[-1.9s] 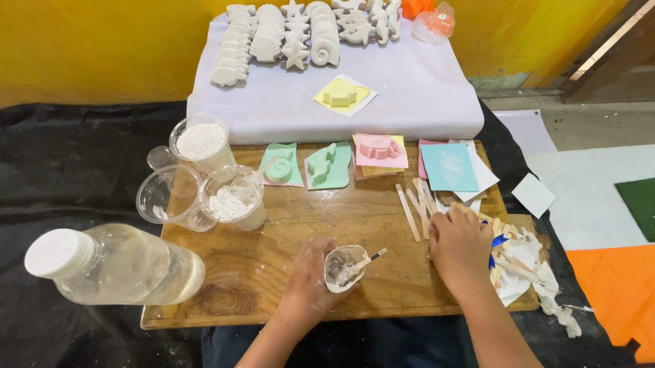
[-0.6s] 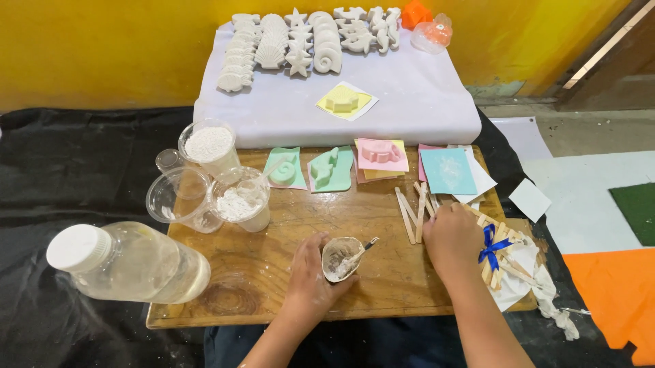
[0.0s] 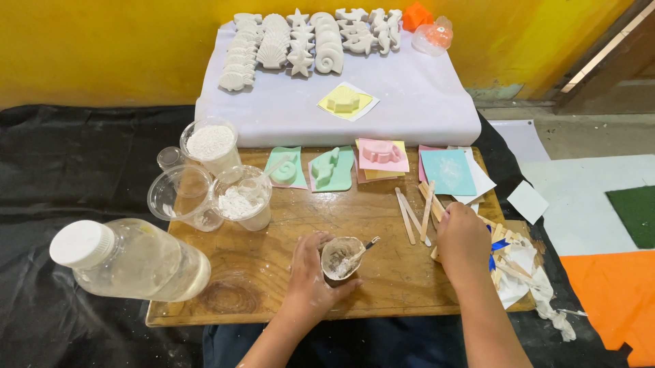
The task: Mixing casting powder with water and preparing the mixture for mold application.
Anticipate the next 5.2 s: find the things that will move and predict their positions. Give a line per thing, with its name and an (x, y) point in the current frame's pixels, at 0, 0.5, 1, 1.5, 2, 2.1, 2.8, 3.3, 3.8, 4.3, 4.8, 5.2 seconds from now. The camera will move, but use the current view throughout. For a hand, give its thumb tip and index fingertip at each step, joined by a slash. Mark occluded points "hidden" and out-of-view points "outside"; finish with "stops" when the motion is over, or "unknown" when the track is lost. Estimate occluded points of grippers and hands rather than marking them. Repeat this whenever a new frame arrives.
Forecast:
clean wooden popsicle stick: (432, 200) (434, 213) (437, 199) (404, 233) (368, 263) (359, 258) (365, 262) (365, 258) (423, 221) stops
left hand: (360, 282)/(328, 240) (360, 282)/(328, 239) (359, 283)/(326, 237) (341, 269)/(326, 231) (371, 263)/(369, 255) (370, 263)/(370, 257) (353, 258)/(353, 257) (354, 256)/(360, 247) (353, 294)/(330, 222) (352, 270)/(345, 250) (351, 282)/(353, 250) (352, 275)/(353, 249)
right hand: (447, 215)/(446, 224) (432, 227)/(438, 232) (445, 215)/(448, 223) (416, 265)/(408, 237) (374, 273)/(374, 251) (371, 271)/(370, 259) (378, 274)/(378, 275) (378, 273)/(381, 264) (441, 236)/(441, 245) (377, 260)/(378, 251) (372, 250)/(375, 260) (389, 254)/(389, 270)

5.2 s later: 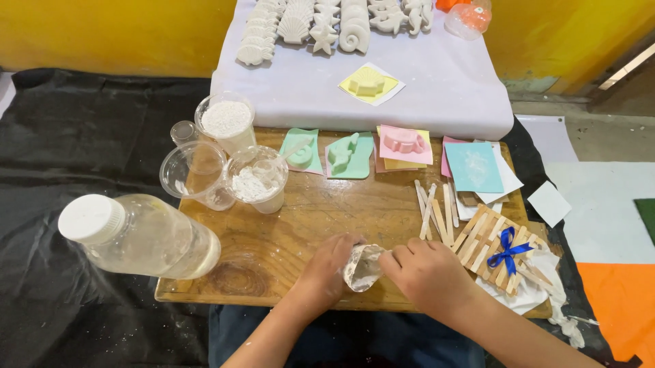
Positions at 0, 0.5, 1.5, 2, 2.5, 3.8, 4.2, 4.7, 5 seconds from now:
small plastic mixing cup: (362, 268) (365, 269) (364, 271) (366, 275) (368, 271) (364, 259) (359, 256) (353, 256) (351, 256)
plaster-coated stirring stick: (372, 266) (367, 275) (380, 279) (380, 275) (380, 268) (386, 267) (372, 255) (367, 249) (354, 257)
left hand: (361, 269)/(364, 242) (371, 278)/(365, 240) (364, 275)/(362, 241) (369, 272)/(361, 243) stops
right hand: (404, 252)/(402, 269) (407, 273)/(396, 280) (400, 250)/(396, 264) (401, 255)/(408, 268) (411, 270)/(404, 275) (413, 258)/(408, 274) (368, 257)/(381, 270) (391, 242)/(389, 260) (363, 257)/(378, 266)

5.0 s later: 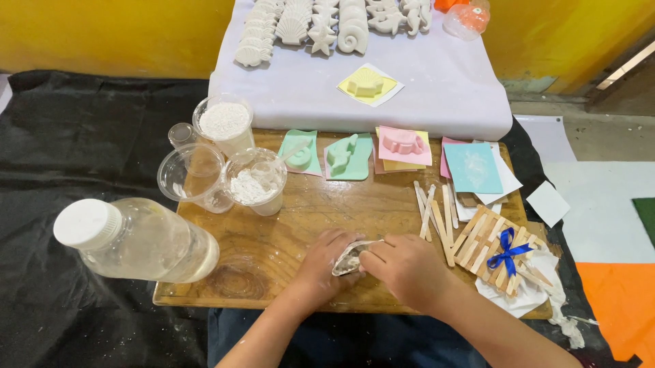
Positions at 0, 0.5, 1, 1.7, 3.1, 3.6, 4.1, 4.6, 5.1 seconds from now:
small plastic mixing cup: (351, 259) (351, 261) (351, 261) (353, 261) (354, 262) (359, 259) (362, 264) (365, 266) (368, 275)
plaster-coated stirring stick: (355, 262) (355, 259) (356, 259) (358, 257) (361, 268) (371, 254) (381, 245) (387, 253) (391, 269)
left hand: (367, 271)/(363, 238) (362, 277)/(362, 236) (362, 276)/(363, 237) (364, 275)/(360, 237) (365, 278)/(360, 235) (364, 283)/(357, 242) (362, 287)/(362, 246) (361, 288)/(364, 245) (364, 277)/(366, 251)
right hand: (363, 259)/(378, 268) (378, 248)/(377, 264) (381, 249)/(386, 265) (387, 246)/(386, 265) (387, 259)/(387, 271) (397, 245)/(397, 262) (416, 226)/(408, 242) (406, 238)/(414, 244) (409, 266)/(414, 269)

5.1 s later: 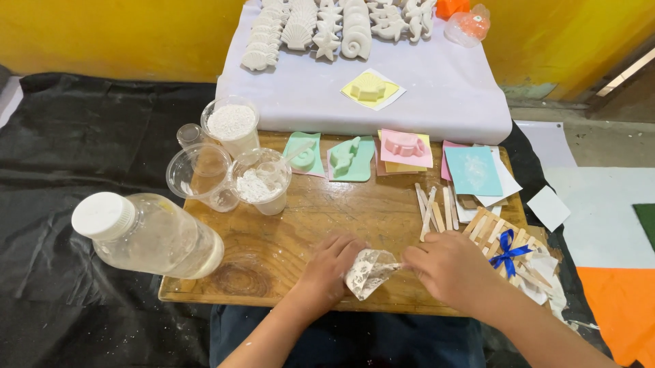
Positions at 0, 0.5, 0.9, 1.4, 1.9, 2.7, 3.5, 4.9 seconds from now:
small plastic mixing cup: (368, 273) (368, 275) (370, 277) (369, 274) (353, 273) (355, 276) (356, 267) (343, 271)
plaster-coated stirring stick: (391, 267) (390, 263) (391, 283) (389, 295) (370, 271) (369, 277) (375, 284) (358, 258)
left hand: (364, 274)/(366, 249) (365, 280)/(370, 251) (355, 278)/(369, 251) (368, 279)/(366, 249) (360, 282)/(353, 245) stops
right hand: (409, 264)/(414, 268) (421, 258)/(411, 268) (417, 288)/(418, 295) (405, 289)/(409, 307) (389, 276)/(392, 294) (393, 286)/(399, 295) (395, 275)/(390, 291) (380, 255)/(384, 275)

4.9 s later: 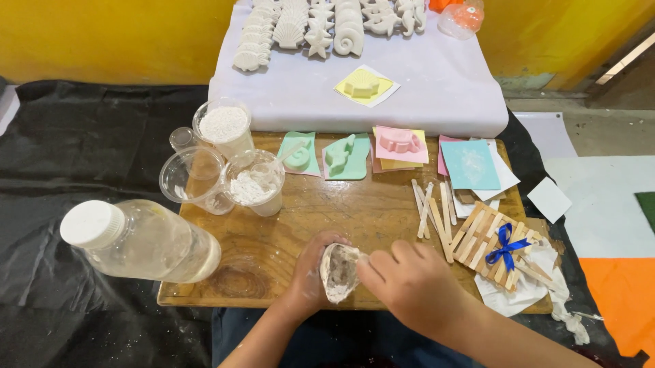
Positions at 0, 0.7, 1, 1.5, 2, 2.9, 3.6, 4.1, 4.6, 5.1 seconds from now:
plaster-coated stirring stick: (353, 258) (358, 270) (347, 264) (347, 277) (352, 269) (350, 269) (354, 264) (348, 266) (343, 282) (341, 268)
left hand: (354, 279)/(345, 245) (357, 271)/(343, 241) (356, 278)/(348, 251) (361, 292)/(356, 258) (360, 293)/(355, 258) (358, 284)/(354, 256) (361, 287)/(355, 259) (360, 287)/(356, 255) (362, 295)/(355, 254) (358, 283)/(355, 256)
right hand: (375, 254)/(380, 274) (379, 273)/(378, 287) (366, 271)/(365, 283) (369, 280)/(377, 296) (383, 271)/(383, 285) (381, 264)/(375, 279) (382, 249)/(388, 273) (373, 254)/(369, 267) (363, 274)/(363, 288) (367, 268)/(355, 270)

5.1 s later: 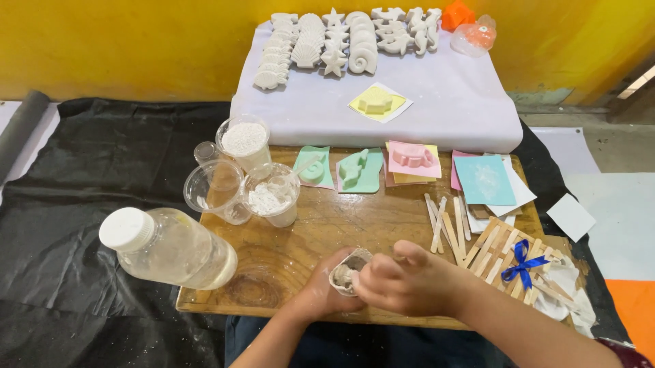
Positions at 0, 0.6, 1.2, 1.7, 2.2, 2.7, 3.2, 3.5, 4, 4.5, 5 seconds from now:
small plastic mixing cup: (349, 273) (359, 278) (350, 275) (349, 273) (351, 277) (350, 288) (348, 287) (359, 278) (359, 263) (357, 258) (357, 254)
plaster-coated stirring stick: (351, 278) (366, 274) (359, 265) (359, 283) (367, 271) (355, 284) (358, 290) (370, 290) (381, 284) (384, 277) (385, 271)
left hand: (369, 294)/(366, 268) (371, 298)/(364, 256) (360, 278)/(344, 246) (356, 269)/(341, 244) (363, 276)/(348, 248) (362, 282)/(348, 256) (359, 279)/(344, 256) (367, 282)/(351, 251) (336, 272)/(347, 241) (368, 269)/(348, 240) (350, 271)/(342, 237)
right hand: (377, 279)/(365, 280) (410, 261)/(402, 280) (394, 260)/(393, 279) (376, 281)/(382, 298) (396, 272)/(393, 287) (383, 268)/(377, 285) (374, 277)/(380, 297) (406, 303)/(395, 310) (399, 283)/(390, 296) (408, 273)/(402, 286) (410, 264)/(409, 280)

